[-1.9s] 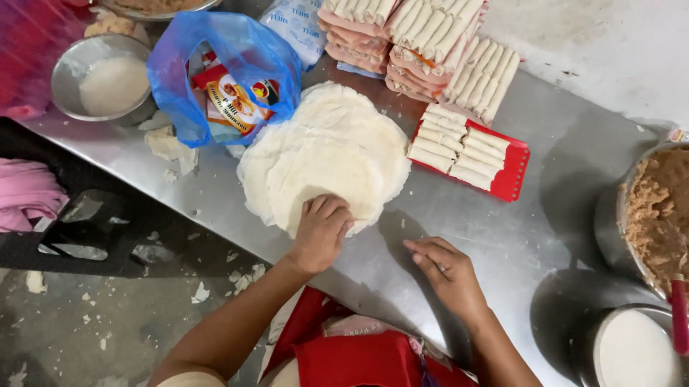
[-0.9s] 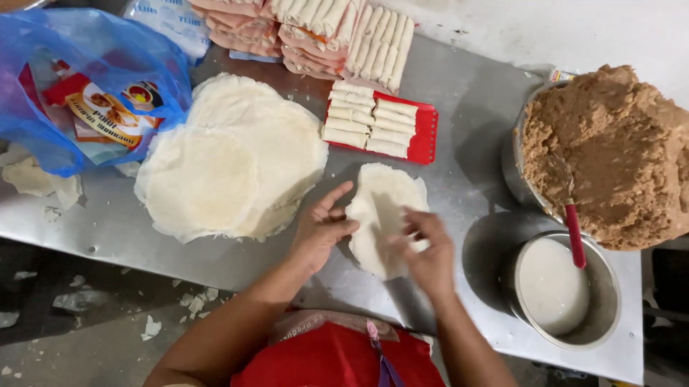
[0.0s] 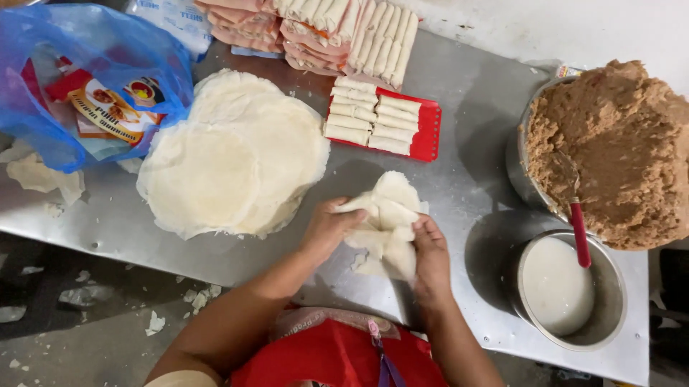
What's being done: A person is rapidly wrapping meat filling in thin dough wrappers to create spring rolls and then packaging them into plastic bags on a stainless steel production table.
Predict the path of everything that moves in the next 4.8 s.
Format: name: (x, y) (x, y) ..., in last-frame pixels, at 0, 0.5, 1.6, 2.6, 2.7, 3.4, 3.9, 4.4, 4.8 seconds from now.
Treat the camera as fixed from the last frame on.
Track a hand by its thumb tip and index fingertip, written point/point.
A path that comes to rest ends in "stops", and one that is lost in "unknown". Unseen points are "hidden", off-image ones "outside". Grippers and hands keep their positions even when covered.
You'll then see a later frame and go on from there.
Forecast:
thin round dough wrapper: (388, 224) (388, 246) (387, 224) (378, 222) (379, 222) (380, 223) (390, 227) (377, 243) (416, 229)
thin round dough wrapper: hidden hidden hidden hidden hidden hidden (350, 227) (361, 249) (332, 219)
left hand: (364, 214)/(363, 204) (387, 226)/(387, 222) (378, 239)/(372, 209) (361, 242)/(365, 207) (367, 243)/(361, 203) (349, 226)/(350, 199) (337, 224)/(343, 220) (370, 223)/(375, 216) (305, 190)/(294, 187)
right hand: (417, 223)/(410, 224) (398, 218)/(390, 223) (395, 217)/(386, 209) (364, 229)/(370, 218) (367, 229)/(373, 217) (393, 223)/(397, 217) (403, 224)/(398, 212) (378, 243)/(394, 212) (446, 214)/(445, 217)

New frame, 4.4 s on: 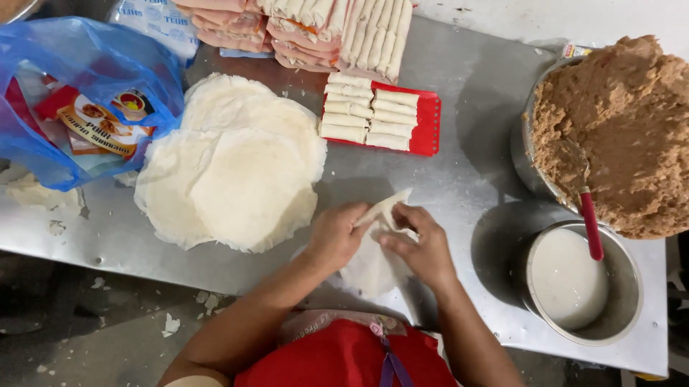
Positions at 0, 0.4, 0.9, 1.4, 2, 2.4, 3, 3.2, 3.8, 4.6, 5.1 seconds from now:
thin round dough wrapper: (379, 242) (419, 225) (412, 202) (404, 198) (406, 198) (406, 198) (406, 198) (406, 198) (406, 198) (409, 192) (408, 208)
thin round dough wrapper: (364, 247) (333, 219) (259, 192) stops
red-handled fork: (586, 197) (586, 197) (586, 197) (586, 197) (610, 198) (566, 217) (434, 233) (437, 243) (440, 227) (597, 197) (597, 197)
left hand: (371, 221)/(376, 213) (303, 192)/(292, 188) (277, 166)/(243, 125) (385, 248)/(388, 250) (376, 243)/(382, 240) (380, 242)/(383, 237) (383, 238)/(379, 240) (383, 238)/(380, 240) (386, 234)/(381, 238) (391, 217)/(405, 217) (407, 254)/(417, 246)
right hand: (380, 241)/(395, 209) (449, 208)/(448, 211) (454, 192)/(442, 191) (582, 231)/(598, 210) (622, 229)/(602, 201) (573, 246)/(569, 224) (452, 249)/(438, 231) (456, 249)/(441, 240) (465, 239)/(450, 226) (509, 224)/(502, 202) (432, 250)/(431, 244)

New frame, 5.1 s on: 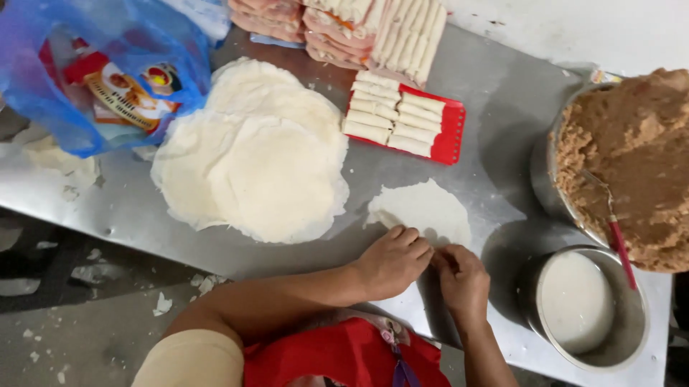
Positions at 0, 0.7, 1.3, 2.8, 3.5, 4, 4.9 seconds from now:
thin round dough wrapper: (422, 213) (411, 223) (425, 225) (427, 220) (427, 217) (423, 230) (431, 218)
left hand: (416, 259)/(426, 252) (368, 242)/(374, 235) (413, 257)/(424, 250) (419, 240)/(418, 239) (419, 219)/(421, 218) (412, 228)/(417, 217) (425, 210)/(435, 195)
right hand: (439, 258)/(439, 252) (414, 264)/(421, 247) (517, 310)/(555, 293) (420, 245)/(427, 234) (432, 221)/(435, 223) (428, 241)/(436, 231) (482, 262)/(499, 238)

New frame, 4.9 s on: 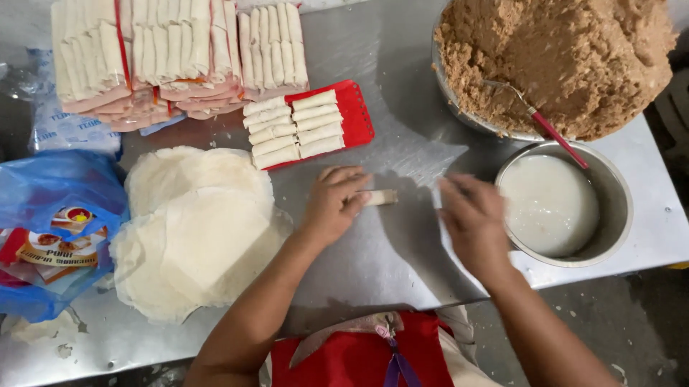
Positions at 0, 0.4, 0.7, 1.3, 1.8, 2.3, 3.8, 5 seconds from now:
thin round dough wrapper: (377, 198) (375, 194) (380, 200) (377, 203) (398, 184) (388, 168) (361, 180) hidden
red plastic tray: (310, 126) (310, 126) (310, 126) (310, 126) (313, 125) (352, 204) (341, 206) (305, 258)
batch of spring rolls: (294, 129) (294, 129) (294, 129) (294, 129) (295, 127) (333, 207) (325, 207) (285, 253)
left hand: (368, 193)/(372, 175) (374, 194)/(377, 190) (385, 210)/(387, 202) (384, 205)/(379, 189) (365, 153)/(336, 89) (410, 246)/(376, 177) (277, 201)/(274, 167) (94, 224)/(25, 213)
right hand: (442, 213)/(441, 184) (493, 240)/(509, 209) (377, 237)/(385, 194) (383, 222)/(389, 206) (404, 197)/(408, 188) (400, 179)/(401, 167) (375, 201)/(385, 166) (366, 236)/(369, 189)

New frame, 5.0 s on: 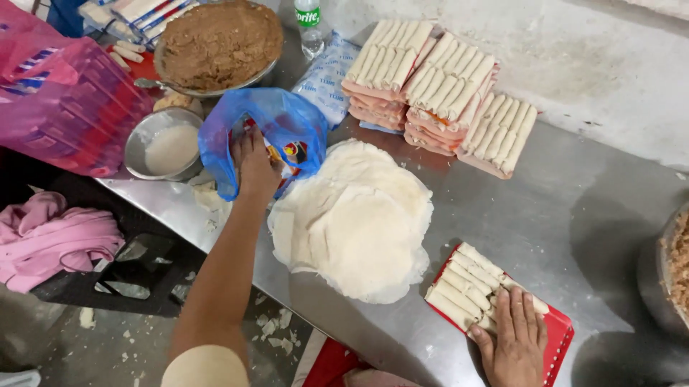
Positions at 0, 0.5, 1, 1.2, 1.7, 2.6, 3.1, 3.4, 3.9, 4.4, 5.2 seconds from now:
red plastic tray: (502, 312) (502, 312) (502, 312) (502, 312) (502, 312) (512, 317) (520, 328) (511, 347) (521, 334) (504, 322) (458, 291)
batch of spring rolls: (484, 298) (484, 298) (484, 298) (484, 298) (484, 298) (502, 307) (517, 317) (513, 335) (530, 317) (524, 305) (494, 276)
printed plastic packaging bag: (274, 159) (267, 165) (419, 292) (456, 299) (459, 253) (465, 185) (458, 211) (456, 219) (460, 235) (461, 241) (439, 205)
left hand: (278, 160)/(254, 126) (257, 159)/(254, 155) (401, 286)/(391, 243) (411, 292)/(415, 262) (416, 260)/(421, 263) (457, 218)/(461, 215) (431, 251)/(454, 254) (438, 263)/(453, 261) (449, 287)/(483, 278) (493, 287)/(525, 272) (434, 256)/(446, 238)
right hand: (473, 329)/(503, 292) (477, 334)/(499, 295) (458, 296)/(461, 282) (484, 289)/(490, 279) (517, 288)/(518, 281) (456, 365)/(492, 287) (469, 357)/(502, 293) (469, 384)/(499, 315) (479, 363)/(516, 304) (461, 342)/(512, 290) (538, 359)/(543, 316)

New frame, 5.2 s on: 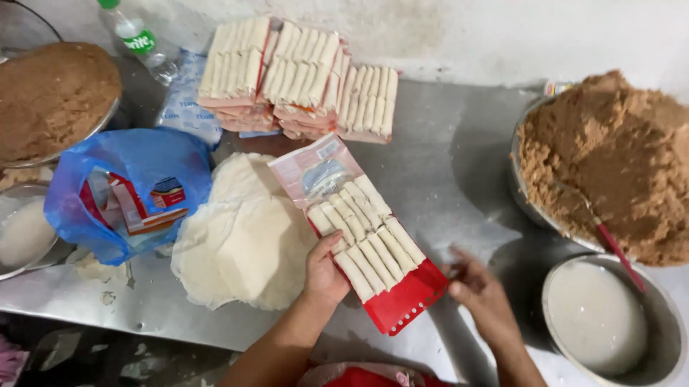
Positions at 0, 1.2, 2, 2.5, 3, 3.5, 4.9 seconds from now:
red plastic tray: (375, 256) (416, 242) (484, 245) (372, 286) (360, 278) (377, 280) (366, 175)
batch of spring rolls: (364, 236) (398, 233) (380, 253) (346, 161) hidden hidden hidden
printed plastic packaging bag: (328, 185) (393, 233) (386, 255) (345, 159) (290, 216) (329, 235) (329, 235)
left hand: (341, 233)/(350, 212) (378, 292)/(385, 291) (380, 248)/(383, 225) (321, 146)/(292, 148) (259, 252)/(278, 238) (454, 341)/(481, 286) (477, 220)/(452, 178)
right hand: (455, 287)/(454, 248) (456, 268)/(460, 280) (545, 267)/(548, 255) (429, 341)/(428, 317) outside (512, 382)/(505, 383) outside

